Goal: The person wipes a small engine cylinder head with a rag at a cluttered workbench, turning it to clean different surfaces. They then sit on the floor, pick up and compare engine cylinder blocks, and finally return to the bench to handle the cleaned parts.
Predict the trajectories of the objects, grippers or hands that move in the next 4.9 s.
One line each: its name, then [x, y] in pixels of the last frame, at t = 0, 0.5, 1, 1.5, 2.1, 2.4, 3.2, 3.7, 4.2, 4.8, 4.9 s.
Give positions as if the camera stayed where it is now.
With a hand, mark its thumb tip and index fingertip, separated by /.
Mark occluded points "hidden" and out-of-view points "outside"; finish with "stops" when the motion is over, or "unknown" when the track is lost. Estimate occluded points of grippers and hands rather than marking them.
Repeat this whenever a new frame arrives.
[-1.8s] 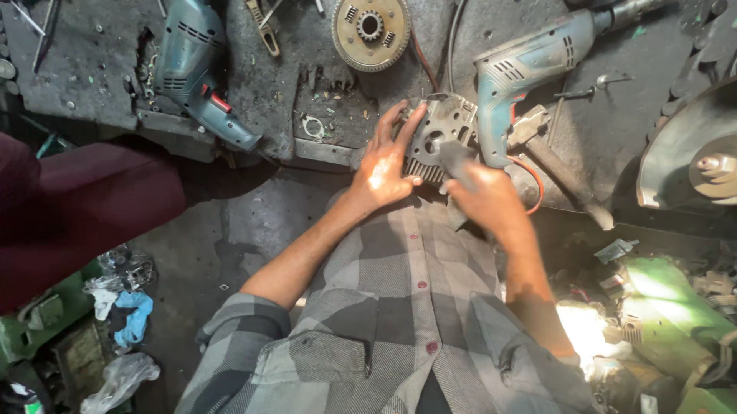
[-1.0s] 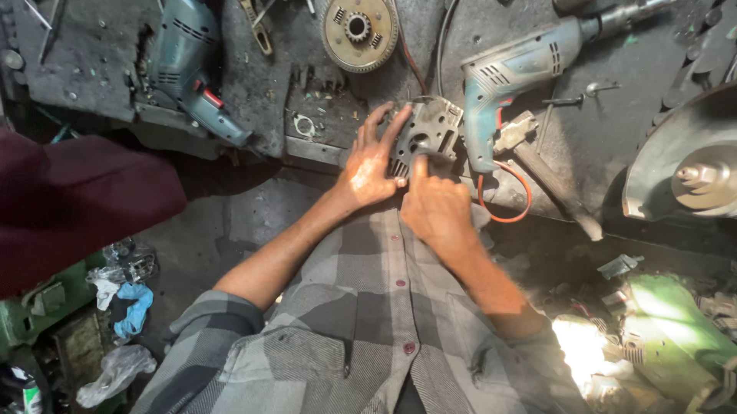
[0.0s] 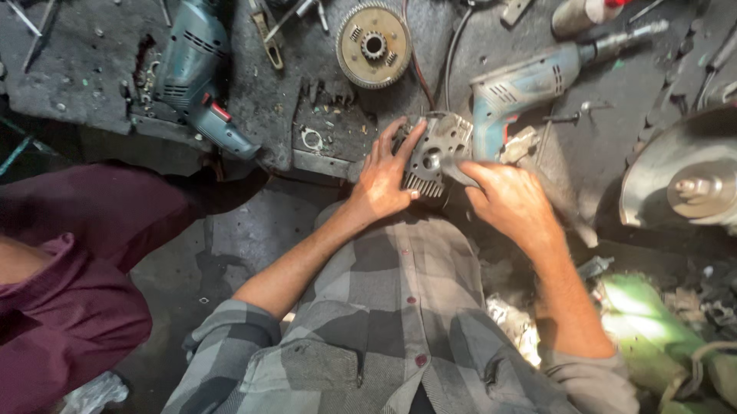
grey rag: [459, 174] [452, 196] [439, 175] [457, 205] [465, 187] [468, 197] [466, 209] [620, 127] [490, 60] stops
right hand: [469, 187]/[460, 165] [481, 178]/[473, 172] [417, 192]/[433, 174] [424, 199]/[431, 177] [437, 201]/[437, 173] [490, 200]/[483, 189] [511, 193]/[501, 175] [591, 170]/[681, 135] [482, 163]/[473, 146] [568, 130]/[571, 120] [570, 128]/[575, 122]

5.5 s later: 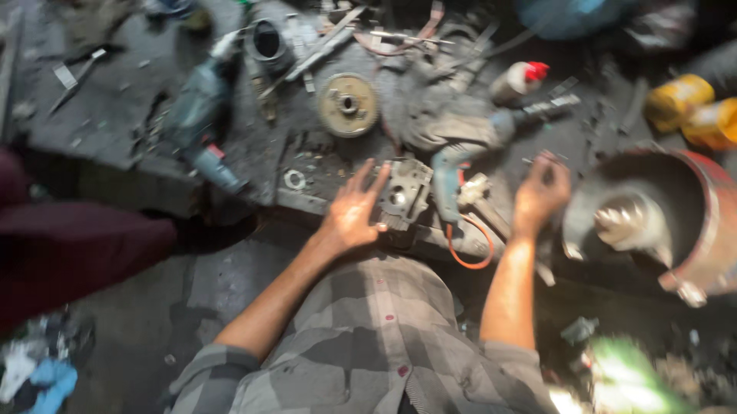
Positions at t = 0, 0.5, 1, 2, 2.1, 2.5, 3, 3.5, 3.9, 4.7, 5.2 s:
small finned cylinder head: [403, 193] [407, 188] [369, 171] [69, 90] [75, 87] [73, 106] stops
pair of thin engine valves: [544, 162] [481, 170] [443, 168] [395, 164] [393, 164] [357, 175] [365, 189] [428, 173] [424, 176] outside hidden
left hand: [388, 231]/[383, 162] [424, 223]/[430, 164] [386, 209]/[372, 147] [96, 80]/[4, 50] [99, 81]/[14, 55] [213, 159]/[200, 151] [360, 199]/[362, 182] [402, 187]/[408, 181] [410, 189]/[411, 180] [331, 180]/[337, 172] [332, 185]/[337, 176]
right hand: [543, 159]/[540, 157] [470, 174]/[468, 167] [440, 174]/[434, 164] [390, 168]/[387, 161] [388, 166]/[384, 159] [354, 176]/[354, 166] [371, 183]/[377, 162] [441, 173]/[450, 156] [428, 182]/[436, 164] outside [429, 24]/[439, 6]

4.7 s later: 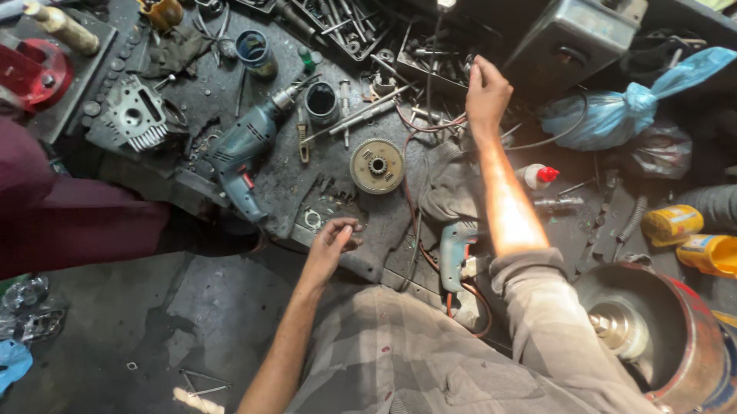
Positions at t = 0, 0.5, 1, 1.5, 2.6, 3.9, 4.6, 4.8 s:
left hand: [349, 229]/[355, 222] [349, 235]/[355, 226] [327, 285]/[331, 274] [259, 337]/[266, 320] outside outside outside outside
right hand: [469, 61]/[473, 50] [463, 121]/[475, 110] [384, 134]/[379, 144] [294, 213]/[290, 205] [148, 397]/[161, 390] outside outside outside

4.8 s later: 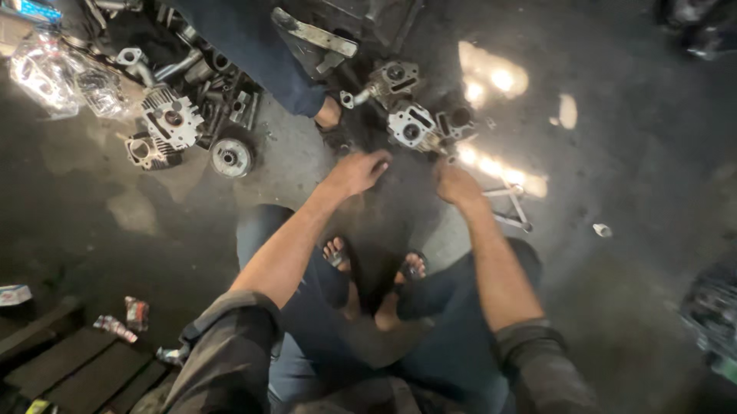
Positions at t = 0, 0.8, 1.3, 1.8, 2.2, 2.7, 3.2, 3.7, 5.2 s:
cylinder head with silver intake pipe: [395, 78] [395, 78] [393, 88] [393, 89] [409, 95] [407, 96] [403, 86] [370, 70] [413, 131]
cylinder head with brown intake pipe: [412, 127] [412, 127] [395, 141] [394, 140] [420, 162] [418, 166] [418, 168] [419, 174] [511, 142]
left hand: [403, 162]/[407, 148] [376, 125]/[370, 72] [375, 92]/[377, 84] [381, 121]/[368, 71] [425, 132]/[382, 93] [424, 112]/[382, 109] [405, 114]/[383, 107] [343, 121]/[391, 131] [378, 197]/[394, 113]
right hand: [423, 172]/[425, 164] [434, 158]/[441, 139] [413, 188]/[426, 181] [404, 185]/[418, 171] [431, 206]/[448, 208] [404, 172]/[427, 160] [399, 180]/[423, 169] [394, 181]/[420, 172] [527, 199]/[531, 152]

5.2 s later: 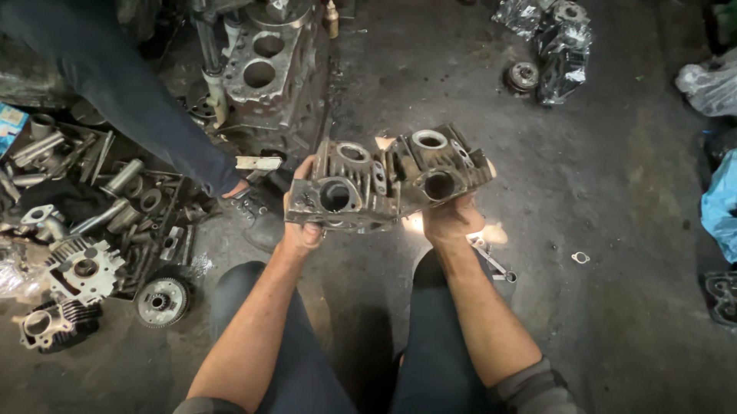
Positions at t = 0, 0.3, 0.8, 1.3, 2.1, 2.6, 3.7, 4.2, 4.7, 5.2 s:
cylinder head with silver intake pipe: [346, 186] [344, 185] [345, 190] [350, 191] [343, 207] [344, 192] [348, 188] [321, 178] [299, 157] [313, 159]
cylinder head with brown intake pipe: [440, 167] [439, 168] [439, 173] [449, 167] [443, 177] [445, 168] [437, 161] [418, 170] [429, 172] [421, 178]
left hand: [316, 230]/[314, 156] [319, 227]/[317, 152] [317, 230]/[315, 155] [322, 227]/[318, 154] [311, 257]/[309, 159] [319, 232]/[308, 155] [302, 198]/[304, 172] [277, 189]/[302, 196] [273, 180]/[313, 191] [297, 176]/[317, 190]
right hand: [475, 190]/[456, 152] [477, 190]/[458, 150] [478, 193]/[457, 156] [481, 183]/[457, 149] [477, 188]/[452, 156] [476, 179]/[449, 149] [458, 174]/[443, 147] [451, 165]/[429, 152] [455, 166]/[440, 157] [452, 172]/[433, 161]

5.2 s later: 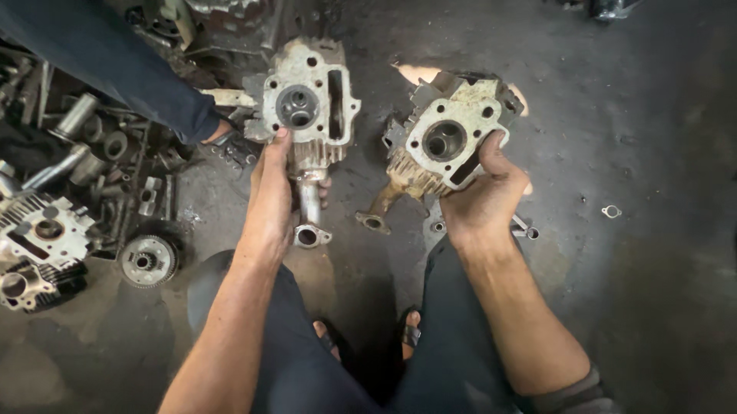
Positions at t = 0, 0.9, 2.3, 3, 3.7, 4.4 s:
cylinder head with silver intake pipe: [303, 103] [334, 109] [202, 156] [189, 180] [231, 192] [223, 146]
cylinder head with brown intake pipe: [454, 133] [449, 133] [564, 152] [509, 165] [497, 204] [476, 186]
left hand: [280, 131]/[310, 147] [314, 145]/[270, 101] [172, 165]/[258, 139] [199, 162]/[261, 149] [215, 170]/[262, 169] [244, 167]/[277, 180]
right hand: [502, 127]/[472, 108] [489, 119]/[461, 96] [554, 134]/[525, 98] [568, 172]/[546, 135] [515, 200]/[484, 166] [522, 190]/[497, 154]

